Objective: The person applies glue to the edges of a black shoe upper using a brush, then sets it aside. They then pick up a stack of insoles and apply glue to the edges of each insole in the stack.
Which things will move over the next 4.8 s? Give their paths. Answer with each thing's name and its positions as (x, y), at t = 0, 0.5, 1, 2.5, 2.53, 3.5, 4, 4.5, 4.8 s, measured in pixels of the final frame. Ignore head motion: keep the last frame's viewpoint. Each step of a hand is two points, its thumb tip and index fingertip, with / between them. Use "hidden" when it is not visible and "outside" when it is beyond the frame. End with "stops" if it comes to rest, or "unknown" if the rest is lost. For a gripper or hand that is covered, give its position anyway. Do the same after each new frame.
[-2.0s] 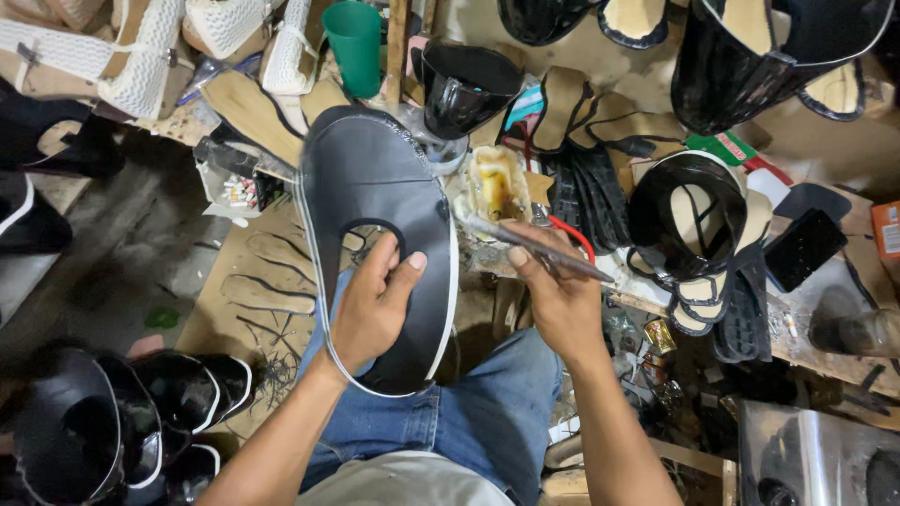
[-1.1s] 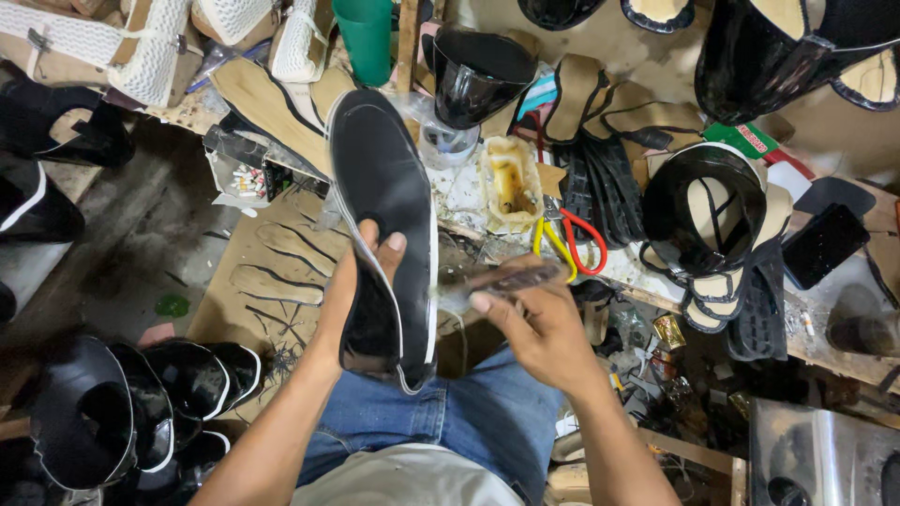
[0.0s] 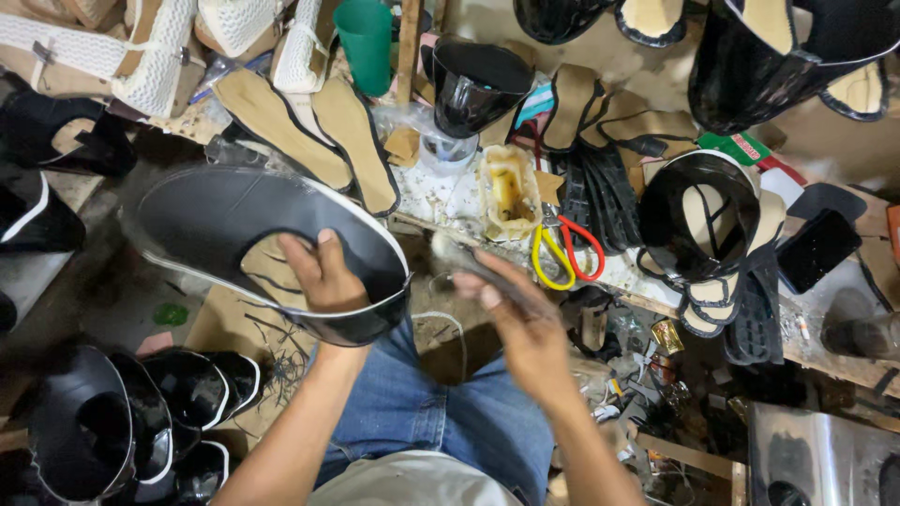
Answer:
glue brush: (489, 278) (567, 259) outside (691, 212) (698, 219) (705, 301) (607, 254) (475, 230) (474, 234)
black shoe upper: (274, 246) (358, 216) outside (638, 130) stops
black shoe upper: (697, 218) (697, 218) (697, 218) (697, 218) (703, 197) (567, 277) (442, 256) (332, 307) (359, 379)
left hand: (328, 235)/(309, 219) (398, 247)/(382, 217) (414, 256)/(427, 248) (340, 272)/(353, 267) (342, 272)/(355, 267) (476, 262)/(494, 249) (369, 246)/(385, 233) (441, 319)/(450, 305) (397, 295)/(402, 273)
right hand: (484, 309)/(488, 263) (483, 331)/(576, 222) outside (625, 232)/(732, 204) (633, 244)/(736, 212) (701, 309)/(704, 275) (568, 282)/(629, 231) (459, 282)/(507, 209) (448, 286)/(493, 219)

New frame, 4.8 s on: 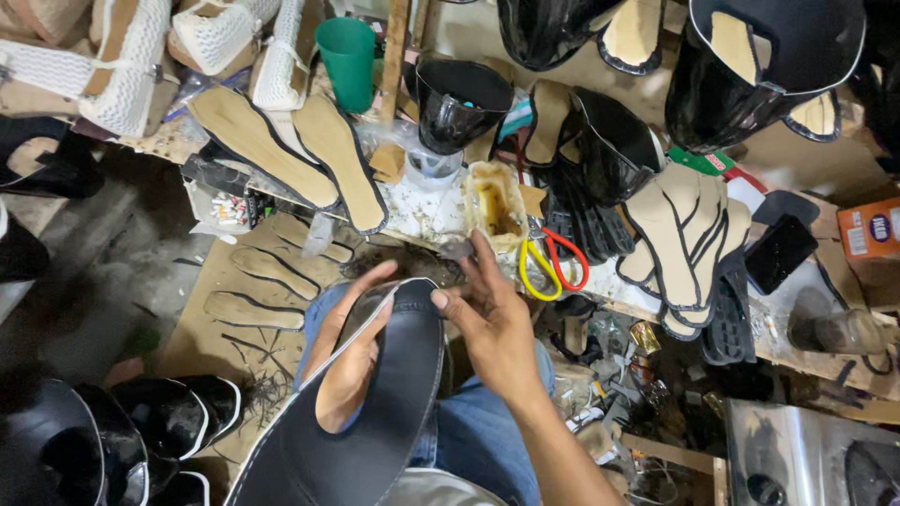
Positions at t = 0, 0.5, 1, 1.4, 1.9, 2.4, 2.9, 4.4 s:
glue brush: (461, 249) (549, 225) (516, 188) (510, 193) (581, 209) (513, 280) (522, 283) (543, 186)
black shoe upper: (352, 401) (226, 328) (280, 325) (282, 326) (323, 351) (339, 346) (319, 335) (321, 352)
left hand: (385, 311)/(389, 288) (329, 281)/(317, 281) (393, 316)/(383, 285) (386, 323)/(376, 291) (409, 314)/(397, 270) (418, 300)/(407, 256) (409, 300)/(400, 253) (383, 299)/(353, 247)
right hand: (438, 302)/(480, 233) (529, 242)/(536, 216) (500, 200)/(515, 201) (504, 192)/(518, 196) (561, 209)/(553, 223) (503, 290)/(499, 272) (501, 290)/(499, 276) (528, 196)/(541, 204)

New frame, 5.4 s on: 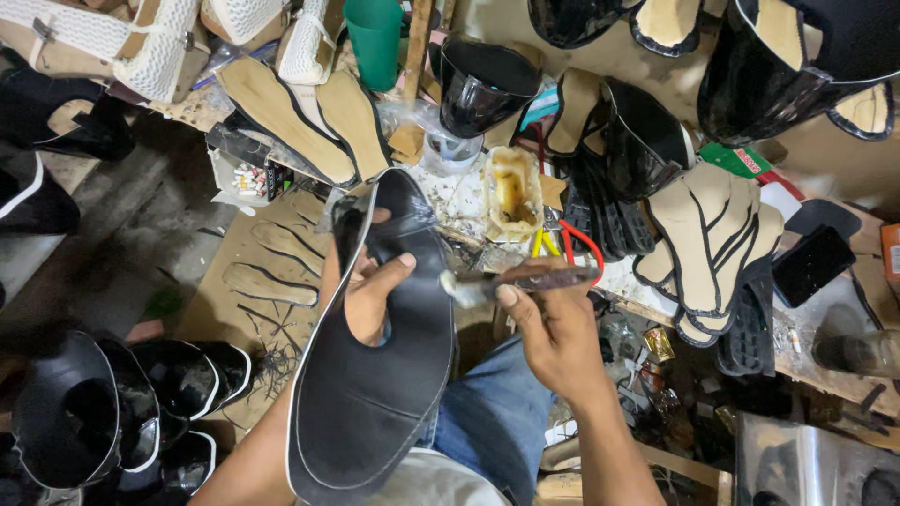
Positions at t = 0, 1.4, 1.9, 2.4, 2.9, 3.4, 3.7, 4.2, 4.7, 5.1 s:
glue brush: (517, 282) (480, 285) (502, 253) (528, 182) (532, 185) (557, 211) (513, 244) (515, 261) (575, 213) (550, 179)
black shoe upper: (373, 337) (382, 332) (383, 294) (340, 287) (350, 292) (363, 291) (370, 300) (341, 286) (327, 274) (323, 294)
left hand: (411, 265)/(383, 216) (363, 243)/(338, 226) (426, 292)/(432, 284) (378, 278)/(372, 247) (379, 272)/(374, 243) (398, 267)/(399, 263) (413, 274)/(422, 269) (390, 255)/(392, 244) (380, 253)/(384, 251) (389, 286)/(398, 273)
right hand: (507, 291)/(506, 287) (459, 323)/(486, 251) (501, 276)/(529, 207) (518, 187)/(530, 186) (522, 192)/(537, 198) (554, 208)/(543, 224) (503, 252)/(497, 235) (507, 270)/(498, 265) (552, 223)/(554, 218) (537, 184)/(550, 192)

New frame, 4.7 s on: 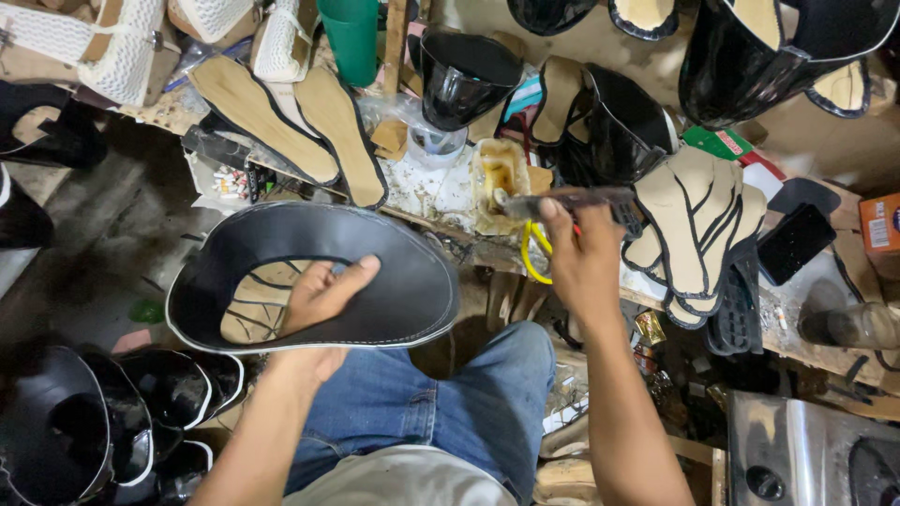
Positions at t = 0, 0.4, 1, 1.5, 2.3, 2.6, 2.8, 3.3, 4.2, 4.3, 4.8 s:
glue brush: (562, 202) (536, 169) (500, 242) (500, 262) (557, 172) (533, 232) (533, 250) (494, 287) (539, 169) (527, 171) (572, 188)
black shoe upper: (315, 275) (311, 296) (345, 298) (289, 299) (315, 328) (316, 309) (313, 307) (292, 311) (341, 292) (357, 283) (370, 286)
left hand: (368, 252)/(372, 250) (379, 284)/(388, 271) (407, 289)/(421, 290) (353, 253)/(363, 244) (375, 280)/(387, 273) (383, 270)/(393, 273) (379, 268)/(394, 270) (351, 254)/(363, 249) (388, 281)/(389, 257) (395, 282)/(396, 258) (415, 274)/(392, 298)
right hand: (539, 214)/(541, 208) (523, 175)/(536, 182) (498, 246)/(486, 239) (501, 265)/(490, 258) (536, 179)/(548, 185) (532, 231)/(518, 238) (511, 252)/(501, 244) (497, 289)/(479, 288) (521, 183)/(532, 180) (509, 190)/(521, 187) (553, 198)/(552, 213)

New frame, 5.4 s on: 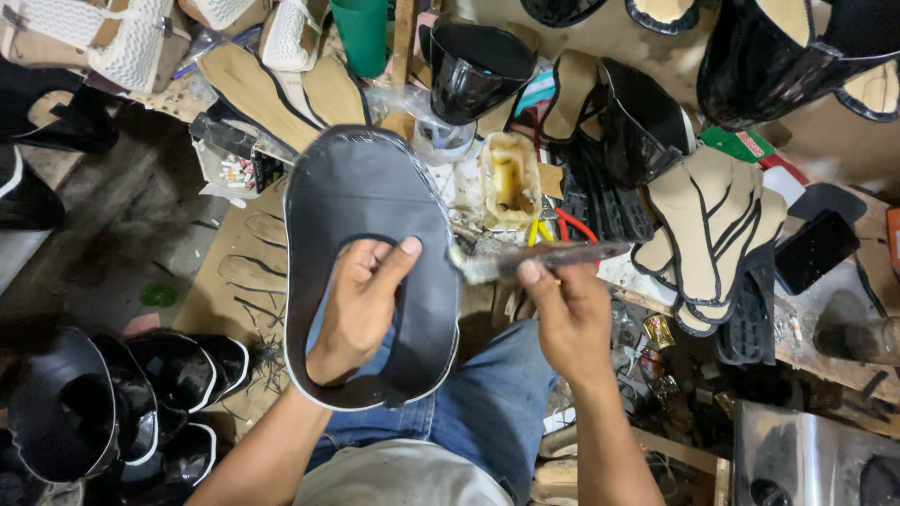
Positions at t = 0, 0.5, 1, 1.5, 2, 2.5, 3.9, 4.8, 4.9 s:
glue brush: (541, 259) (518, 305) (508, 302) (509, 272) (472, 289) (653, 284) (761, 281) (876, 330) outside
black shoe upper: (371, 264) (355, 248) (365, 258) (365, 267) (276, 264) (474, 216) (755, 182) stops
stack of tan insoles: (709, 229) (709, 229) (709, 229) (709, 229) (709, 229) (709, 229) (709, 229) (748, 272) (775, 284)
left hand: (412, 248)/(398, 279) (382, 223)/(377, 253) (384, 230)/(381, 250) (400, 244)/(391, 265) (301, 225)/(293, 202) (452, 250)/(450, 211) (305, 271)/(317, 258) (382, 279)/(394, 267) (407, 284)/(420, 275)
right hand: (531, 269)/(522, 265) (507, 315)/(500, 301) (493, 319)/(491, 306) (495, 287)/(490, 270) (442, 342)/(474, 265) (547, 345)/(661, 288) (696, 301)/(797, 300) (811, 331)/outside (835, 340)/outside

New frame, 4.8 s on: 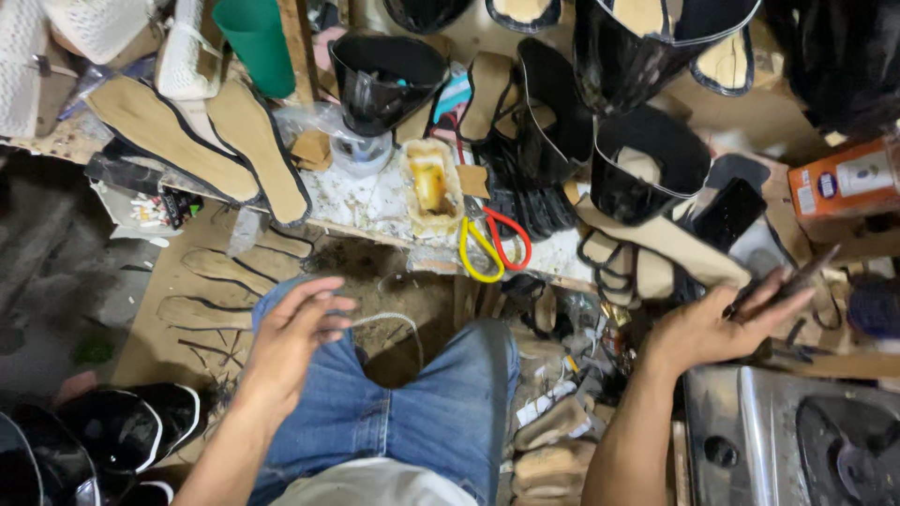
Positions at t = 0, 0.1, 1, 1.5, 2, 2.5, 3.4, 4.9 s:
glue brush: (787, 284) (818, 302) (700, 309) (663, 265) (733, 269) (736, 281) (740, 297) (756, 356)
stack of tan insoles: (668, 246) (692, 255) (626, 268) (625, 255) (708, 254) (728, 272) (748, 284) (630, 314)
left hand: (323, 301)/(336, 287) (349, 303)/(363, 291) (585, 303)/(571, 290) (597, 278)/(585, 256) (605, 250)/(583, 205) (625, 300)/(615, 212) (620, 271)/(626, 210) (622, 329)/(629, 315)
right hand: (735, 293)/(816, 297) (755, 299)/(833, 312) (642, 328)/(707, 315) (619, 296)/(695, 280) (680, 301)/(762, 286) (687, 314)/(762, 301) (686, 319)/(757, 314) (712, 367)/(766, 352)

